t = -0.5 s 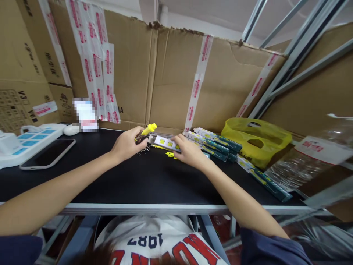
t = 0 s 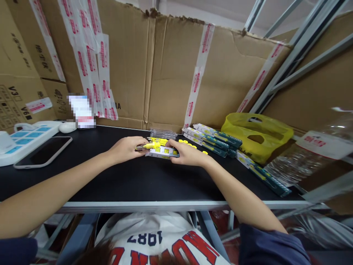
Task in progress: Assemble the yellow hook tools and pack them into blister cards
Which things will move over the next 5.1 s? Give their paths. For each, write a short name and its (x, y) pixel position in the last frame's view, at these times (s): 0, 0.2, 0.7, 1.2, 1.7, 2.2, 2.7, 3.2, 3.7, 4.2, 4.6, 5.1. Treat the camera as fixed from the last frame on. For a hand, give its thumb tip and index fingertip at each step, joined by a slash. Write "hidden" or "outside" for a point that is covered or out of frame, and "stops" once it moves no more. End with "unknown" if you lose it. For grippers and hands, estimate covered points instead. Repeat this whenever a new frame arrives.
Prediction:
long white and teal package: (172, 153) (174, 151) (175, 155) (184, 161) (185, 158) (187, 157) (187, 156) (187, 155) (190, 153) (188, 156) (187, 159) (186, 161)
clear tube with yellow cap: (147, 146) (147, 147) (150, 148) (154, 155) (150, 153) (152, 149) (155, 157) (153, 153) (154, 152) hidden hidden hidden
left hand: (147, 152)/(148, 148) (149, 156)/(151, 144) (151, 158)/(152, 146) (154, 163)/(153, 156) (151, 159)/(148, 153) (152, 156)/(152, 147) (152, 162)/(155, 155) (151, 159)/(155, 153) (150, 158)/(155, 150) (152, 164)/(159, 150) (146, 164)/(158, 142) (153, 164)/(161, 147)
right hand: (173, 159)/(166, 150) (173, 157)/(167, 148) (172, 162)/(165, 153) (156, 166)/(158, 157) (162, 161)/(162, 153) (164, 159)/(165, 152) (166, 161)/(164, 155) (167, 159)/(166, 153) (165, 157)/(164, 149) (159, 164)/(156, 157) stops

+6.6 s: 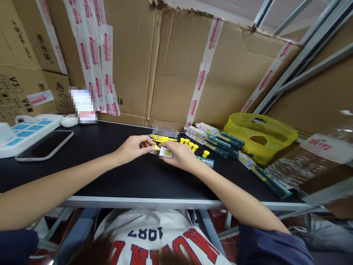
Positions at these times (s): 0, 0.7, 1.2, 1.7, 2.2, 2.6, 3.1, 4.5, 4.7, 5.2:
long white and teal package: (186, 158) (186, 159) (185, 157) (187, 161) (174, 149) (171, 152) (174, 148) stops
left hand: (156, 149)/(155, 147) (156, 152)/(156, 151) (156, 150)/(157, 149) (157, 154)/(160, 154) (149, 141)/(149, 142) (149, 146)/(149, 149) (149, 144)/(149, 143) (149, 142)/(149, 143) (149, 144)/(149, 146) (147, 148)/(152, 137)
right hand: (162, 157)/(159, 146) (160, 157)/(159, 140) (161, 156)/(162, 146) (157, 163)/(159, 150) (163, 154)/(167, 146) (160, 157)/(165, 151) (164, 153)/(168, 146) (162, 155)/(167, 147) (162, 156)/(166, 148) (163, 154)/(166, 144)

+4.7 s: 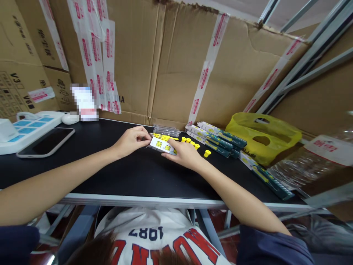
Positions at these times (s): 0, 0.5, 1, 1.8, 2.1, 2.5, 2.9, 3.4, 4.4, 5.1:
long white and teal package: (174, 149) (174, 148) (173, 151) (174, 149) (174, 149) (174, 150) (174, 151) (173, 150) (155, 136) (158, 134)
left hand: (151, 142)/(151, 144) (148, 147)/(154, 136) (149, 145)/(152, 139) (153, 142)/(151, 138) (154, 142)/(145, 142) (154, 144)/(146, 146) (154, 147)/(148, 148) (156, 143)/(146, 144) (133, 127)/(132, 127) (136, 127)/(132, 130)
right hand: (163, 154)/(167, 147) (164, 153)/(167, 143) (163, 156)/(165, 146) (164, 154)/(167, 145) (164, 154)/(167, 145) (164, 155)/(166, 146) (164, 156)/(166, 148) (163, 156)/(165, 146) (174, 141)/(179, 140) (175, 144)/(177, 136)

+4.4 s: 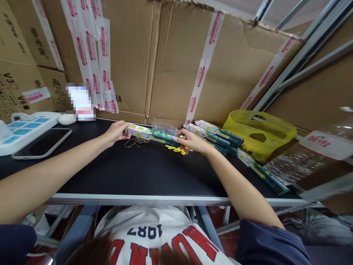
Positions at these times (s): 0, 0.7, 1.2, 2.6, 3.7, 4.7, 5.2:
long white and teal package: (153, 135) (156, 133) (158, 132) (161, 115) (160, 125) stops
left hand: (131, 126)/(130, 127) (134, 126)/(129, 129) (140, 127)/(129, 129) (171, 130)/(163, 126) (167, 132)/(162, 127) (151, 145)/(151, 144) (153, 150)/(156, 149)
right hand: (172, 140)/(177, 138) (172, 143)/(175, 135) (175, 140)/(176, 134) (175, 121)/(175, 116) (172, 115)/(173, 113) unknown

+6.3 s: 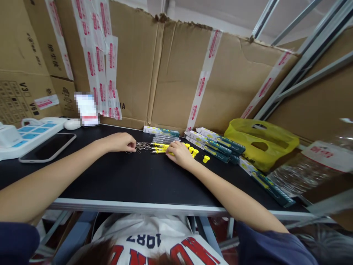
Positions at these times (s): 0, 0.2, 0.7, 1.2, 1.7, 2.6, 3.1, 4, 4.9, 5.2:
small yellow ring piece: hidden hidden hidden hidden hidden hidden hidden (182, 146) (167, 152) (161, 155)
left hand: (135, 150)/(132, 151) (138, 147)/(134, 149) (147, 154)/(145, 155) (152, 157)/(152, 154) (151, 159)/(148, 159) (156, 158)/(157, 158) (153, 158)/(155, 159) (153, 158)/(155, 158) (154, 154)/(156, 154) (157, 157)/(158, 158)
right hand: (167, 154)/(168, 154) (174, 146)/(174, 147) (165, 156)/(164, 153) (162, 153)/(162, 152) (164, 155)/(164, 154) (185, 155)/(183, 154) (189, 154)/(186, 151) (180, 146)/(179, 144) (167, 156)/(167, 151) (161, 160)/(162, 154)

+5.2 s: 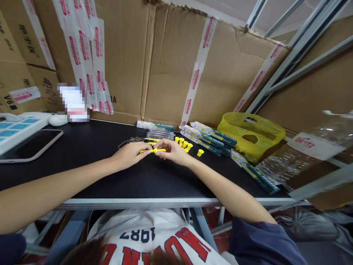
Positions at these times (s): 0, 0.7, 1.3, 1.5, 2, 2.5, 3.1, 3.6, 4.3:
thin yellow hook tool: (153, 151) (152, 153) (151, 151) (151, 150) (151, 153) (146, 155) (139, 144) (132, 133) (132, 141)
small yellow ring piece: (155, 150) (150, 152) (147, 150) (146, 149) (144, 156) hidden hidden hidden hidden
left hand: (150, 152)/(152, 153) (152, 154)/(151, 151) (146, 149)/(147, 152) (144, 142)/(147, 146) (151, 148)/(152, 151) (153, 157)/(154, 157) (144, 144)/(146, 145) (139, 132)/(138, 134) (135, 145)/(133, 145)
right hand: (155, 155)/(156, 149) (153, 156)/(155, 151) (156, 150)/(159, 153) (157, 149)/(161, 151) (157, 149)/(162, 152) (151, 156)/(156, 158) (168, 143)/(167, 144) (172, 139)/(172, 141) (164, 147)/(164, 148)

